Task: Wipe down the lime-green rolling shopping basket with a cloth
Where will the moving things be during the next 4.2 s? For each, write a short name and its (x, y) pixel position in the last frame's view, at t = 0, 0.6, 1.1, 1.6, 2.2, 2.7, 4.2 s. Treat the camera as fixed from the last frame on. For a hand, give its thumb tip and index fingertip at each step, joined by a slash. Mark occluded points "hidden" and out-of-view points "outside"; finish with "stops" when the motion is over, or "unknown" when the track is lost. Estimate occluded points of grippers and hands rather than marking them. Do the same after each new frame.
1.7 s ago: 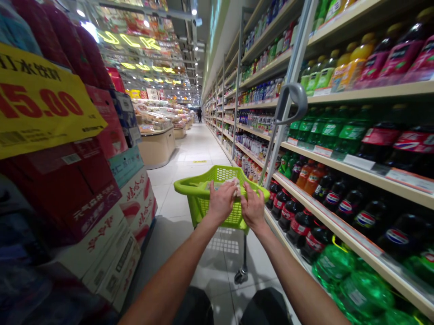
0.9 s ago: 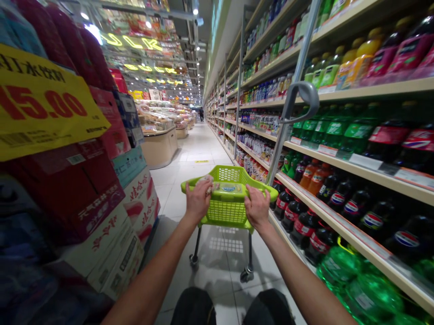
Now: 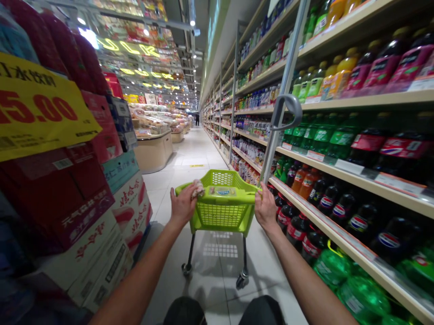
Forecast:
lime-green rolling shopping basket: (221, 200) (219, 203) (215, 204) (218, 208) (221, 214) (221, 213) (237, 212)
small white cloth: (197, 188) (217, 196) (227, 205) (253, 207) (221, 208) (214, 209) (176, 215)
left hand: (200, 195)/(204, 188) (214, 205)/(220, 199) (223, 213)/(230, 206) (243, 216)/(249, 210) (223, 218)/(231, 209) (210, 220)/(218, 210) (180, 224)/(186, 215)
right hand: (255, 195)/(256, 183) (238, 198)/(238, 188) (243, 212)/(238, 201) (263, 211)/(258, 204) (266, 211)/(263, 204) (248, 217)/(246, 210) (233, 227)/(230, 216)

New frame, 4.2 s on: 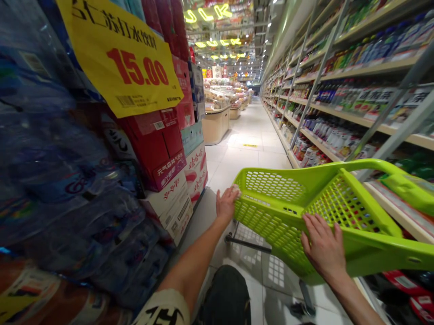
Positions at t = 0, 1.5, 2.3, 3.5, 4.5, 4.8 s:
lime-green rolling shopping basket: (315, 215) (304, 215) (300, 209) (294, 210) stops
small white cloth: (235, 190) (264, 198) (269, 204) (365, 220) outside outside
left hand: (237, 200)/(244, 194) (253, 207)/(264, 203) (267, 200)/(266, 188) (264, 218)/(267, 199) (266, 223)/(270, 202) (267, 224)/(271, 202)
right hand: (305, 231)/(303, 216) (309, 233)/(309, 216) (275, 211)/(271, 201) (388, 239)/(367, 226) outside outside/(410, 252)

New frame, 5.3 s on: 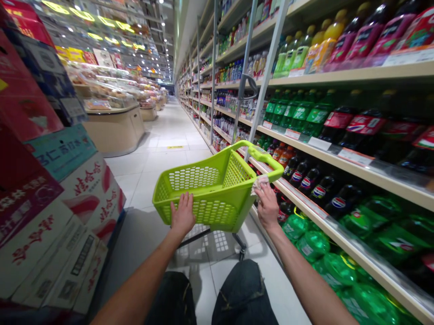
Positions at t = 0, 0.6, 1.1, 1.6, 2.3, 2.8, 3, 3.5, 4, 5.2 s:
lime-green rolling shopping basket: (205, 191) (209, 193) (211, 195) (214, 197) (212, 195) (210, 192) (209, 191) (206, 192) (204, 193) (205, 196)
small white cloth: (260, 184) (238, 201) (216, 209) (178, 224) (187, 204) (206, 212) (208, 200) (226, 191) (248, 192) (275, 170)
left hand: (190, 214)/(191, 194) (189, 217)/(191, 197) (179, 220)/(179, 199) (152, 222)/(161, 203) (164, 218)/(174, 200) (178, 216)/(187, 199) (183, 215)/(192, 197) (194, 213)/(201, 195) (197, 215)/(202, 194) (201, 217)/(205, 197)
right hand: (259, 201)/(251, 193) (242, 209)/(232, 204) (217, 217)/(208, 215) (173, 229)/(170, 230) (188, 220)/(183, 218) (206, 219)/(201, 218) (212, 213)/(205, 211) (229, 208)/(221, 203) (250, 208)/(241, 202) (271, 184)/(262, 176)

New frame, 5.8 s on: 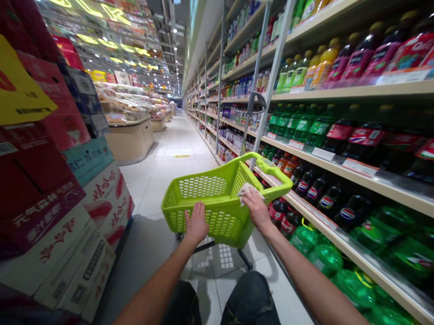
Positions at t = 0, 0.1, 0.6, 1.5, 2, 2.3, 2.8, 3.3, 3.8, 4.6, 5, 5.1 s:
lime-green rolling shopping basket: (216, 203) (216, 203) (219, 201) (225, 195) (226, 193) (225, 192) (231, 196) (232, 201) (230, 200) stops
small white cloth: (246, 192) (241, 193) (242, 192) (232, 196) (232, 197) (218, 209) (241, 215) (249, 224) (237, 223) (221, 237) (236, 227) (241, 226)
left hand: (203, 223)/(202, 203) (201, 223)/(200, 203) (196, 225)/(196, 205) (192, 229)/(193, 210) (195, 231)/(197, 213) (205, 235)/(208, 218) (204, 232)/(210, 216) (204, 237)/(212, 218) (208, 240)/(215, 221) (200, 235)/(211, 221) (206, 236)/(216, 220) (213, 239)/(222, 222)
right hand: (253, 201)/(244, 196) (252, 201)/(243, 197) (249, 200)/(241, 195) (236, 206)/(226, 201) (232, 209)/(222, 203) (222, 218)/(212, 213) (243, 227)/(232, 218) (250, 233)/(242, 223) (239, 231)/(232, 221) (227, 244)/(219, 237) (242, 242)/(235, 233) (246, 242)/(238, 233)

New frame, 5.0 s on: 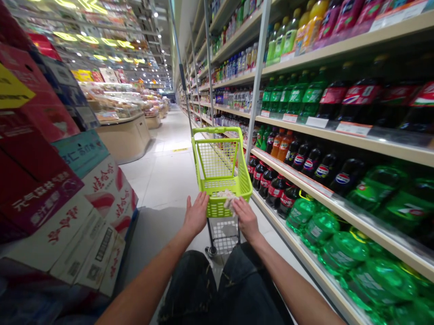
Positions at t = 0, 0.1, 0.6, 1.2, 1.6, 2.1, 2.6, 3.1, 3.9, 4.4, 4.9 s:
small white cloth: (231, 201) (236, 200) (246, 211) (232, 208) (227, 206) (212, 204) (216, 224) (227, 208) (234, 199) (231, 200) (255, 192)
left hand: (201, 212)/(211, 197) (208, 213)/(217, 198) (216, 217)/(225, 201) (216, 218)/(223, 200) (228, 225)/(236, 215) (201, 223)/(207, 215) (196, 215)/(200, 204) (206, 214)/(212, 202) (204, 212)/(210, 197) (205, 211)/(211, 200) (223, 216)/(230, 201)
right hand: (238, 214)/(230, 207) (242, 214)/(234, 207) (252, 216)/(243, 208) (242, 218)/(233, 209) (228, 218)/(228, 205) (218, 217)/(210, 215) (217, 225)/(212, 223) (234, 218)/(226, 214) (240, 205)/(231, 197) (237, 205)/(229, 198) (261, 202)/(251, 195)

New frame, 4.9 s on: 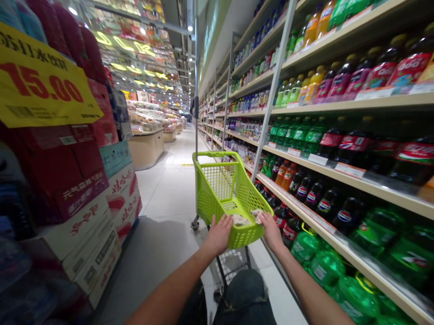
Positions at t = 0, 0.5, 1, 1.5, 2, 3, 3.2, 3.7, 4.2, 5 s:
lime-green rolling shopping basket: (228, 199) (220, 200) (210, 199) (205, 202) (206, 206) (212, 203) stops
small white cloth: (258, 216) (252, 223) (243, 211) (232, 206) (230, 205) (206, 205) (188, 196) (177, 188) (178, 188) (188, 192)
left hand: (227, 234)/(234, 220) (219, 218)/(229, 205) (210, 214)/(219, 200) (190, 210)/(196, 194) (181, 209)/(187, 192) (206, 205)/(205, 203) (189, 198)/(192, 195) (171, 193)/(180, 187) (177, 196)/(183, 189) (190, 194)/(190, 193)
right hand: (263, 226)/(254, 217) (260, 236)/(249, 224) (247, 217)/(240, 212) (240, 217)/(231, 207) (233, 214)/(224, 204) (223, 209)/(223, 200) (223, 211)/(222, 202) (223, 214)/(220, 204) (225, 216)/(222, 204) (231, 216)/(227, 205)

